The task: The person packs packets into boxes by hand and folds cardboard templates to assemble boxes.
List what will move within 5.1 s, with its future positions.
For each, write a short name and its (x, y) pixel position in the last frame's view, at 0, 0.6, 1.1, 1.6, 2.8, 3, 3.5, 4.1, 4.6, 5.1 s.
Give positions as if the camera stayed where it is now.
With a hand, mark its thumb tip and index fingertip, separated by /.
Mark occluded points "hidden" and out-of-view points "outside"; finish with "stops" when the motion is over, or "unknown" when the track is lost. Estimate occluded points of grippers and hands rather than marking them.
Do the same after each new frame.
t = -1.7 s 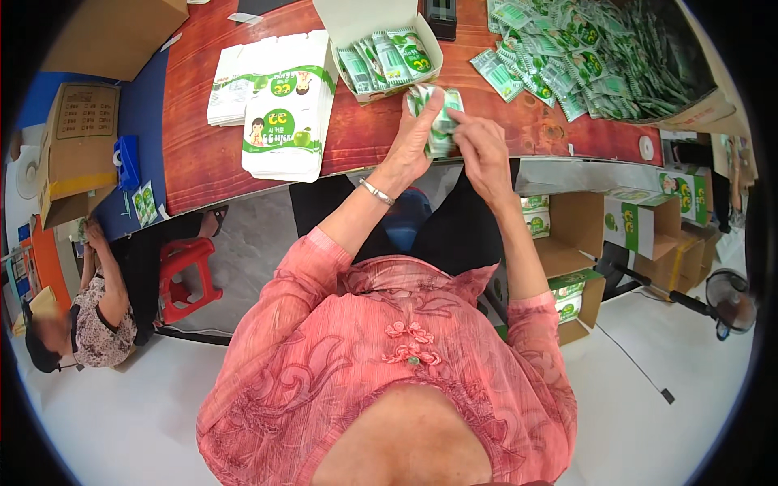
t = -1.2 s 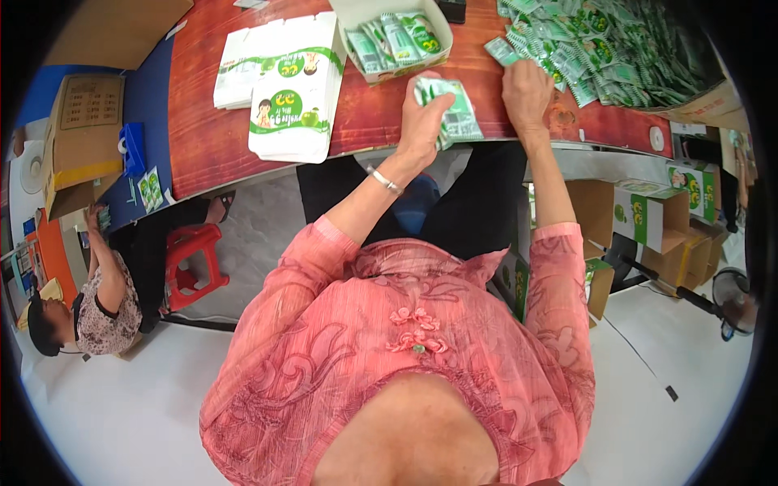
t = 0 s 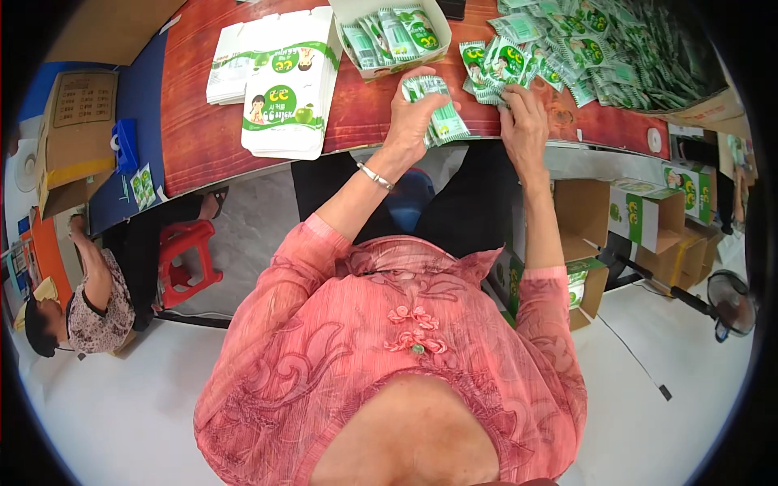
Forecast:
bunch of green packets: (436, 109) (434, 108) (438, 108) (434, 104) (433, 103) (436, 103) (440, 102) (445, 101) (449, 101) (452, 99)
green and white packet: (491, 91) (491, 92) (486, 93) (479, 89) (440, 88) (444, 91) (449, 95) (456, 96) hidden hidden
green and white packet: (475, 63) (475, 63) (475, 63) (475, 63) (475, 63) (475, 63) (480, 86) (490, 91) (467, 101) (469, 101)
green and white packet: hidden hidden hidden hidden (511, 92) (511, 92) (511, 92) (512, 93) (494, 89) (491, 89)
right hand: (504, 103)/(507, 94) (500, 80)/(508, 73) (502, 91)/(507, 86) (490, 82)/(496, 70) (462, 108)/(466, 102) (464, 113)/(468, 103) (488, 101)/(491, 92) (531, 102)/(530, 96) (492, 101)/(492, 90) (496, 100)/(499, 92)

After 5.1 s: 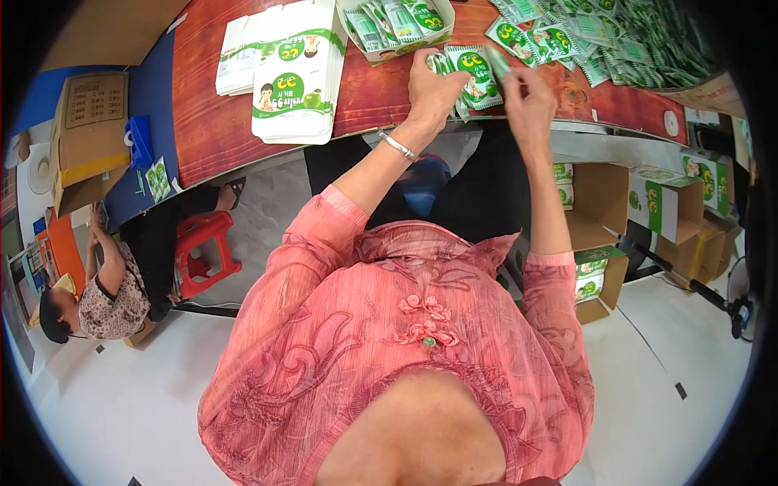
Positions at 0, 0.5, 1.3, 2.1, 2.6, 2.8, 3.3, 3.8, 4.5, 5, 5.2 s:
bunch of green packets: (463, 80) (467, 79) (472, 81) (473, 80) (479, 78) (477, 81) (471, 85) (476, 81) stops
green and white packet: (500, 67) (473, 74) hidden hidden hidden hidden hidden hidden hidden hidden hidden
green and white packet: (511, 39) (511, 38) (481, 77) hidden hidden hidden hidden hidden hidden hidden hidden
green and white packet: (553, 41) (553, 41) (544, 51) (487, 78) (492, 77) (489, 80) hidden hidden hidden hidden hidden
green and white packet: hidden hidden (549, 36) (549, 36) (522, 61) (533, 78) (492, 79) hidden hidden hidden hidden
left hand: (468, 76)/(440, 55) (473, 76)/(442, 54) (473, 76)/(441, 54) (473, 76)/(439, 53) (480, 75)/(444, 49) (479, 78)/(442, 52) (483, 80)/(434, 47) (489, 86)/(462, 49) (487, 94)/(453, 35) (485, 90)/(445, 52) (477, 83)/(441, 53)
right hand: (507, 79)/(510, 71) (536, 63)/(536, 58) (544, 62)/(548, 55) (531, 64)/(536, 57) (519, 69)/(526, 54) (529, 60)/(536, 50) (494, 71)/(494, 60) (488, 85)/(501, 48) (471, 108)/(485, 52) (467, 107)/(475, 62) (464, 98)/(469, 63)

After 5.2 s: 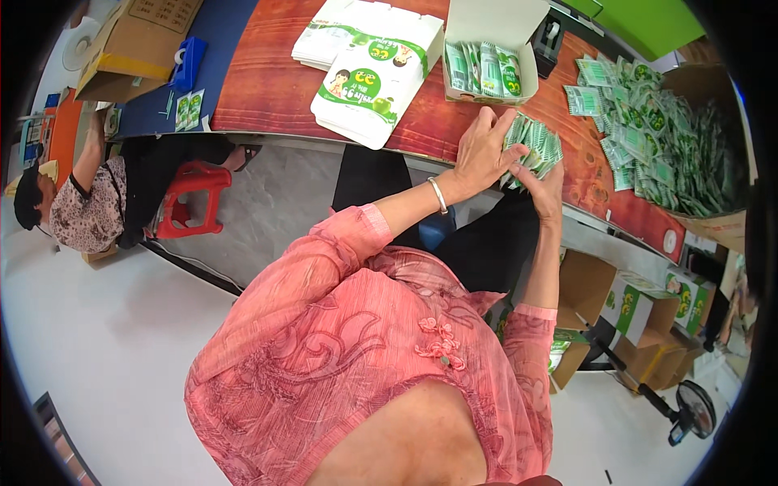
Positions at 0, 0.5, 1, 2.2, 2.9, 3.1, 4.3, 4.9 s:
bunch of green packets: (531, 148) (518, 72) (483, 49) (491, 60) (491, 61) (493, 59) (494, 62) (483, 61)
left hand: (532, 155)/(511, 115) (507, 48)/(481, 46) (472, 45)/(459, 44) (463, 72)/(470, 33) (459, 56)/(467, 38) (452, 52)/(461, 43) (464, 65)/(467, 44) (473, 60)/(463, 33)
right hand: (514, 162)/(529, 134) (512, 70)/(521, 55) (466, 55)/(481, 51) (489, 72)/(519, 50) (483, 76)/(509, 48) (482, 78)/(492, 49) (495, 85)/(510, 58) (504, 67)/(504, 43)

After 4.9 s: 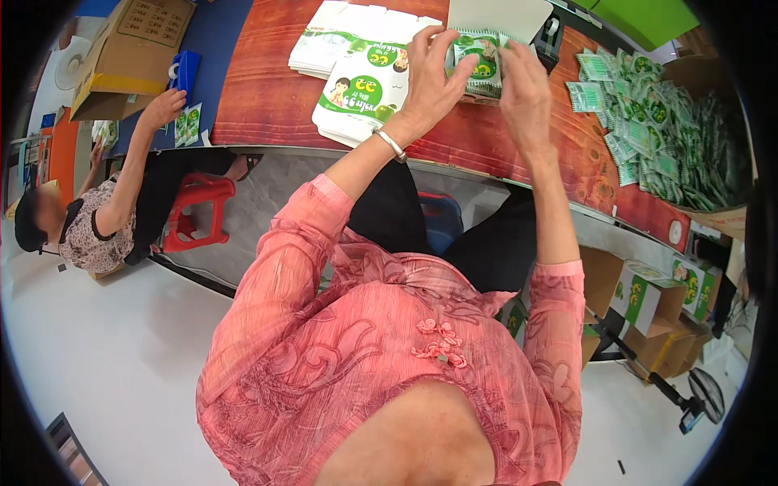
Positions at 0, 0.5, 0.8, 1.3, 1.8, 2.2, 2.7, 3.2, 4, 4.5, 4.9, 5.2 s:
bunch of green packets: (483, 63) (486, 64) (488, 64) (489, 64) (488, 68) (495, 100) (492, 97) (494, 103) (495, 104) (495, 103) (491, 115) (491, 115)
white and green lidded box: (490, 67) (490, 67) (490, 67) (490, 67) (488, 69) (498, 101) (496, 100) (500, 105) (497, 104) (495, 103) (493, 111) (493, 112)
left hand: (472, 63)/(460, 35) (472, 73)/(469, 47) (471, 70)/(465, 45) (476, 71)/(461, 40) (464, 66)/(446, 39) (465, 88)/(462, 57) (450, 78)/(461, 61) (470, 90)/(474, 68) (467, 79)/(470, 66) (475, 64)/(479, 47) (475, 72)/(481, 63) (472, 75)/(480, 68)
right hand: (504, 68)/(503, 44) (490, 74)/(496, 45) (510, 78)/(514, 49) (503, 90)/(512, 57) (522, 76)/(529, 56) (515, 120)/(538, 93) (471, 113)/(470, 82) (504, 117)/(508, 94) (533, 110)/(539, 89) (534, 90)/(534, 76) (536, 92)/(535, 87) (535, 92)/(532, 89)

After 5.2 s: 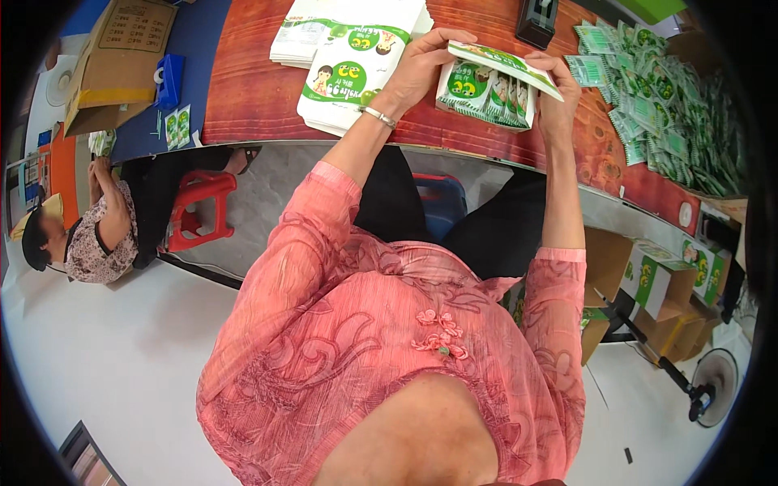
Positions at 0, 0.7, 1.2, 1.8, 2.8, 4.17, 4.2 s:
left hand: (463, 51)/(470, 43) (486, 65)/(475, 38) (460, 50)/(460, 26) (441, 57)/(445, 41) (443, 90)/(478, 70) (466, 112)/(484, 70) (469, 119)/(485, 70)
right hand: (533, 66)/(529, 63) (515, 71)/(522, 58) (529, 72)/(530, 58) (514, 71)/(510, 61) (496, 140)/(493, 77) (511, 127)/(499, 82) (513, 127)/(500, 83)

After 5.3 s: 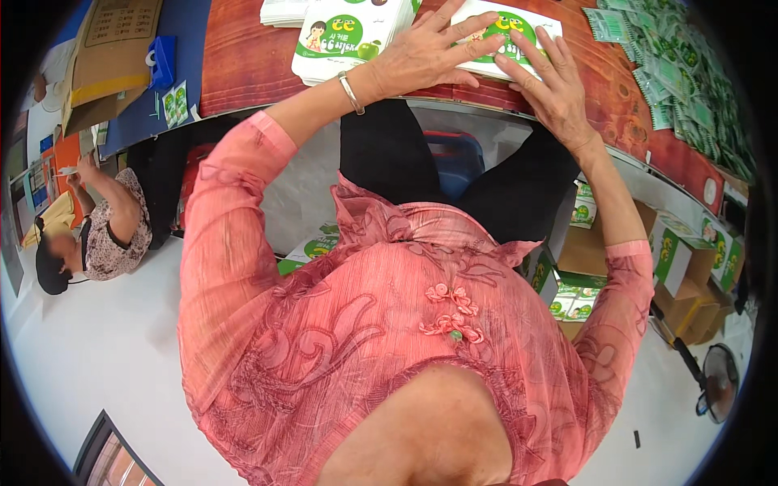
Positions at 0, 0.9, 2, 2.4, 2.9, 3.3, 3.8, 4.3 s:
white and green lidded box: (504, 43) (486, 25) (507, 28) (490, 29) (489, 27) (492, 28) (496, 26) (476, 26)
left hand: (475, 81)/(507, 37) (490, 67)/(508, 28) (514, 67)/(533, 32) (507, 66)/(521, 30) (500, 65)/(506, 45) (499, 61)/(506, 45) (499, 65)/(518, 52) outside
right hand: (522, 79)/(501, 54) outside outside (583, 13)/(582, 13) (562, 54)/(557, 53) (518, 66)/(513, 69) (515, 62)/(512, 66) (488, 57)/(519, 55)

